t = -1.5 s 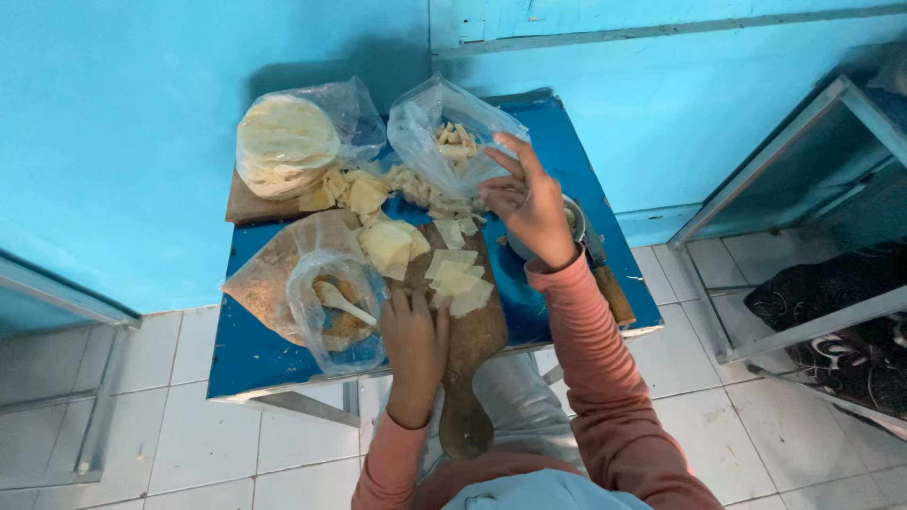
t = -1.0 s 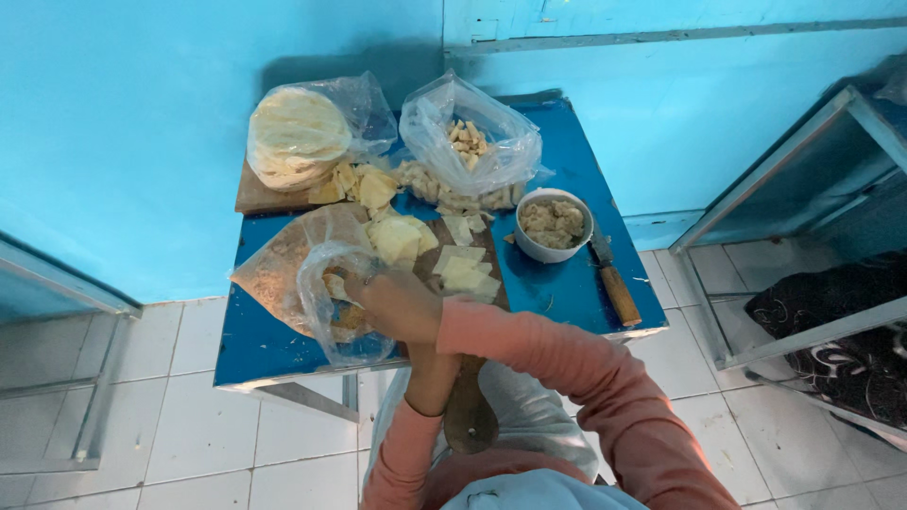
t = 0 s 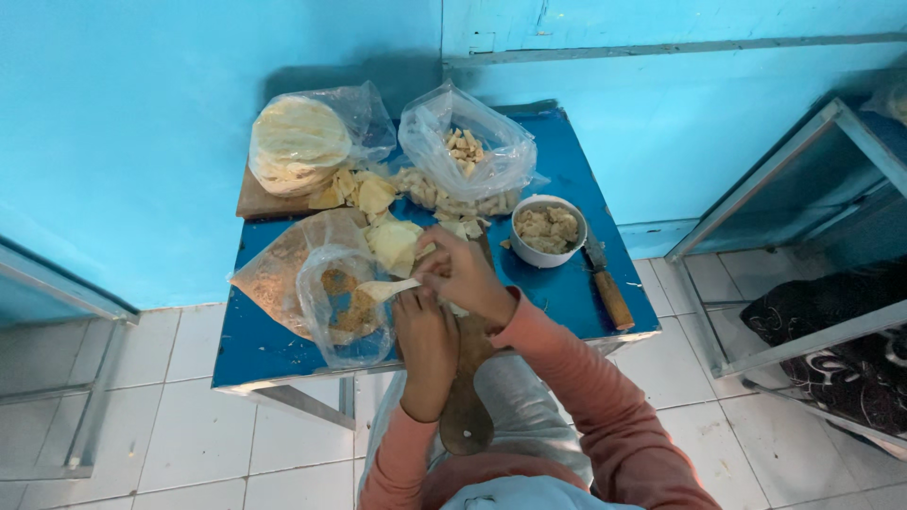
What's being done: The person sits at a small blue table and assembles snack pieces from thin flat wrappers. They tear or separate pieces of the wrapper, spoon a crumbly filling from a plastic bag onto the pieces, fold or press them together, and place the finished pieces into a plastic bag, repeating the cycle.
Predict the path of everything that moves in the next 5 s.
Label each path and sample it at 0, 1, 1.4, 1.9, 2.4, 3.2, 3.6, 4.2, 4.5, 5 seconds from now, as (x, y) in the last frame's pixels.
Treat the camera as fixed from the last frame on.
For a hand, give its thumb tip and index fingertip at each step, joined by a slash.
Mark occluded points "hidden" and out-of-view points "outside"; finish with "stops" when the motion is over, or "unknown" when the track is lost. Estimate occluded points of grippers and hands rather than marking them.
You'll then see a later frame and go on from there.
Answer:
white plastic spoon: (388, 288) (461, 326) (464, 320) (339, 320) stops
small thin wrapper piece: (467, 307) (446, 331) (446, 333) (445, 327) (449, 328) (442, 322) (444, 327) (441, 320) stops
left hand: (443, 308)/(425, 285) (413, 331)/(407, 324) (417, 335)/(412, 327) (431, 346)/(430, 338) (436, 349)/(432, 331) (437, 349)/(438, 340) (443, 364)/(439, 341) (432, 339)/(433, 332) (438, 347)/(435, 334) (432, 334)/(433, 327)
right hand: (420, 279)/(421, 252) (501, 336)/(503, 326) (504, 335)/(512, 325) (445, 300)/(446, 270) (471, 332)/(476, 306) (455, 357)/(455, 326) (459, 348)/(452, 315) (455, 336)/(447, 306) (450, 339)/(443, 310) (453, 327)/(436, 299)

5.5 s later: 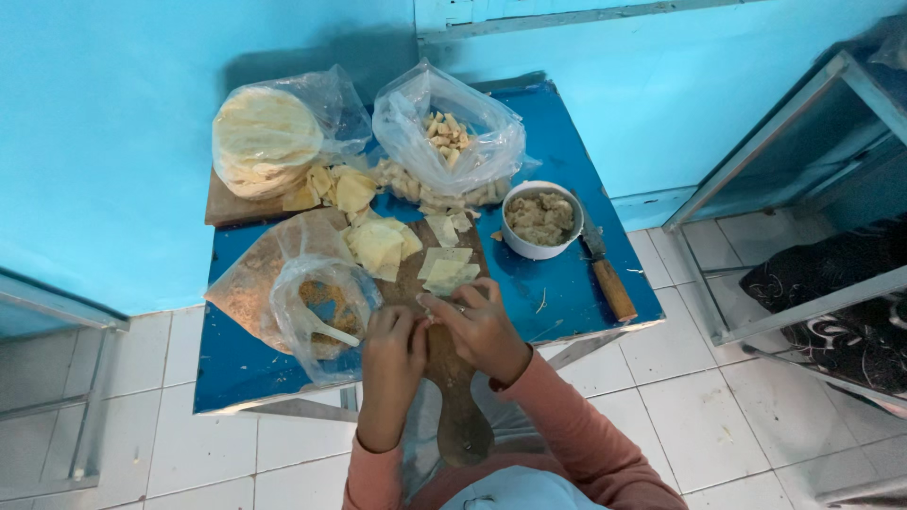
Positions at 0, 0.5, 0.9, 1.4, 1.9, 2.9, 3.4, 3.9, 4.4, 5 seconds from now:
white plastic spoon: (326, 329) (326, 329) (326, 329) (326, 329) (327, 308) (466, 254) (480, 260) (465, 296) stops
small thin wrapper piece: (431, 317) (425, 296) (444, 302) hidden hidden hidden hidden hidden hidden hidden
small thin wrapper piece: (449, 276) (449, 276) (449, 276) (449, 276) (449, 276) (449, 276) (450, 274) (436, 315) stops
left hand: (422, 324)/(416, 318) (414, 308)/(405, 291) (426, 308)/(408, 288) (443, 320)/(428, 302) (459, 330)/(450, 304) (438, 289)/(417, 276) (434, 281)/(426, 275) (416, 318)/(410, 300) (416, 313)/(407, 301) (422, 317)/(414, 309)
right hand: (440, 317)/(424, 296) (438, 303)/(427, 268) (453, 303)/(434, 254) (392, 273)/(377, 244) (348, 307)/(328, 288) (506, 248)/(512, 221) (515, 258)/(523, 235) (503, 288)/(507, 266) (500, 297)/(506, 286) (504, 287)/(514, 271)

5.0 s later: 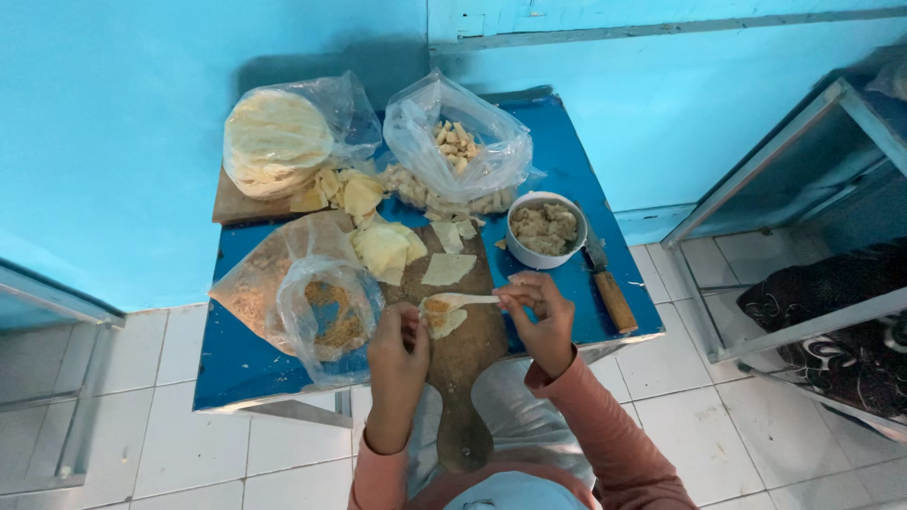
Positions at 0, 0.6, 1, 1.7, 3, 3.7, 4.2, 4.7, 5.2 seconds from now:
white plastic spoon: (462, 299) (355, 314) (345, 320) stops
small thin wrapper piece: (444, 319) (444, 317) (444, 316) (434, 310) (428, 309) (428, 310) (421, 306) (422, 295) (453, 283)
left hand: (422, 322)/(415, 314) (422, 336)/(424, 328) (429, 329)/(430, 321) (429, 328)/(429, 315) (425, 324)/(427, 315) (421, 318)/(419, 311) (420, 314)/(414, 307) (418, 309)/(409, 294) (423, 315)/(409, 296)
right hand: (504, 296)/(515, 280) (405, 293)/(392, 259) (464, 325)/(465, 284) (444, 329)/(437, 291) (444, 321)/(426, 289) (444, 308)/(416, 280) (437, 306)/(406, 276) (436, 300)/(428, 249) (462, 289)/(448, 233)

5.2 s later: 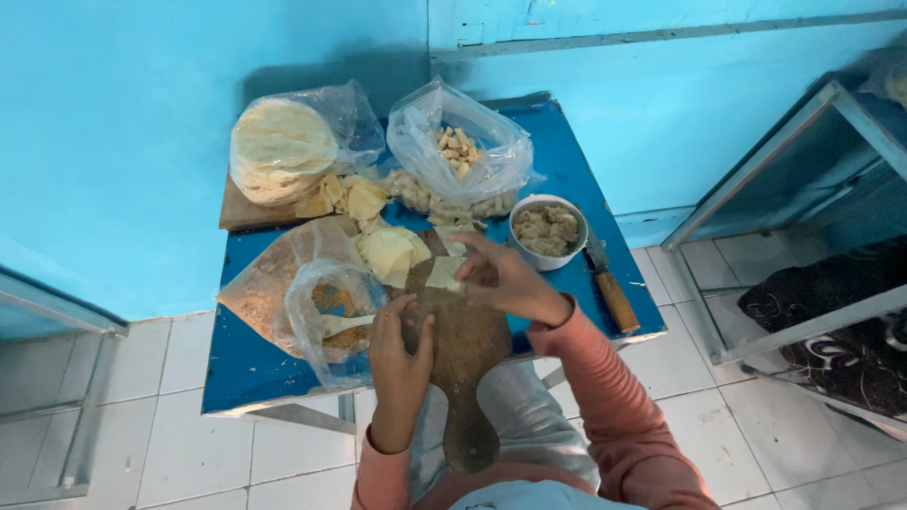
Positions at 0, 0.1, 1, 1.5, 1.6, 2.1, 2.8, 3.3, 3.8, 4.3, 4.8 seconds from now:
white plastic spoon: (350, 323) (350, 323) (350, 323) (350, 323) (349, 322) (351, 325) (346, 327) (395, 295) (466, 310) (459, 316) (352, 324)
small thin wrapper piece: (456, 286) (467, 235) hidden hidden hidden hidden hidden hidden hidden hidden hidden
small thin wrapper piece: (445, 272) (445, 272) (455, 273) (457, 288) (457, 292) (460, 313) (460, 313) (460, 313) (450, 324) (450, 329) hidden
left hand: (427, 319)/(413, 300) (427, 317)/(414, 299) (432, 284)/(426, 279) (425, 336)/(416, 321) (429, 339)/(420, 321) (432, 342)/(417, 318) (431, 340)/(418, 318) (426, 333)/(423, 329) stops
right hand: (465, 292)/(450, 237) (476, 239)/(469, 186) (474, 266)/(468, 234) (393, 314)/(385, 294) (376, 319)/(368, 298) (368, 314)/(356, 291) (363, 314)/(350, 293) (430, 279)/(429, 256) (504, 307)/(509, 296) (509, 325)/(508, 325) (420, 292)/(406, 262)

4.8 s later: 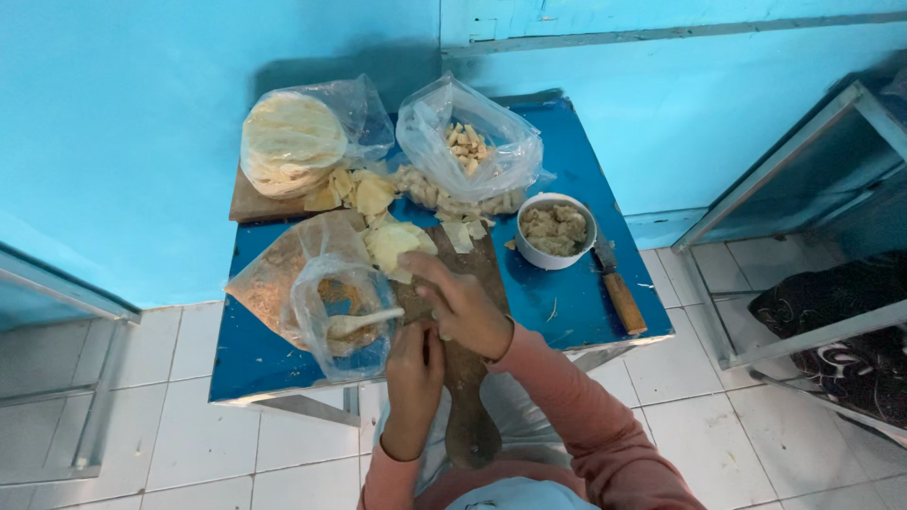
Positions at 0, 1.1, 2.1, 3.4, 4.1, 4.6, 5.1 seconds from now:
left hand: (434, 331)/(432, 326) (441, 331)/(439, 317) (438, 329)/(439, 320) (429, 313)/(428, 311) (434, 312)/(423, 292) (454, 337)/(448, 335) (476, 345)/(471, 322)
right hand: (426, 288)/(412, 258) (453, 330)/(452, 298) (453, 325)/(444, 294) (450, 312)/(427, 286) (446, 308)/(435, 261) (502, 157)/(502, 104) (358, 209)/(337, 171)

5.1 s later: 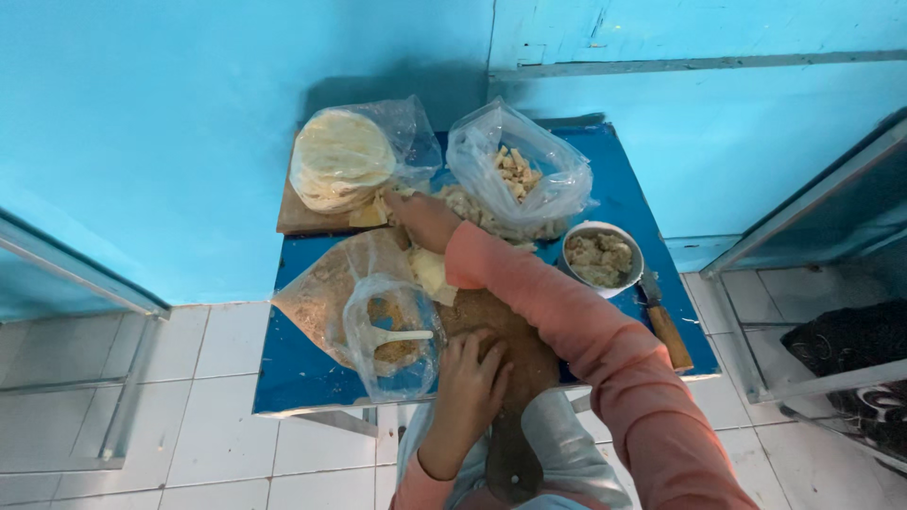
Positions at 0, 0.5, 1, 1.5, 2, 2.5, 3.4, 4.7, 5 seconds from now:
clump of yellow wrapper scraps: (397, 203) (424, 210) (448, 214) (483, 330) (407, 206) stops
stack of cut pale wrappers: (432, 273) (432, 273) (432, 273) (432, 273) (432, 273) (436, 268) (477, 329) (471, 336) (472, 349)
left hand: (507, 367)/(503, 344) (507, 365)/(502, 342) (487, 348)/(480, 324) (468, 342)/(462, 309) (487, 359)/(479, 332) (493, 363)/(487, 337) outside/(525, 488) (458, 351)/(462, 331) (465, 368)/(458, 345)
right hand: (395, 224)/(378, 186) (440, 188)/(438, 164) (458, 184)/(462, 149) (484, 316)/(464, 273) (429, 233)/(414, 202) (440, 273)/(423, 224) (477, 324)/(448, 278) (484, 330)/(488, 288) (489, 353)/(505, 325)

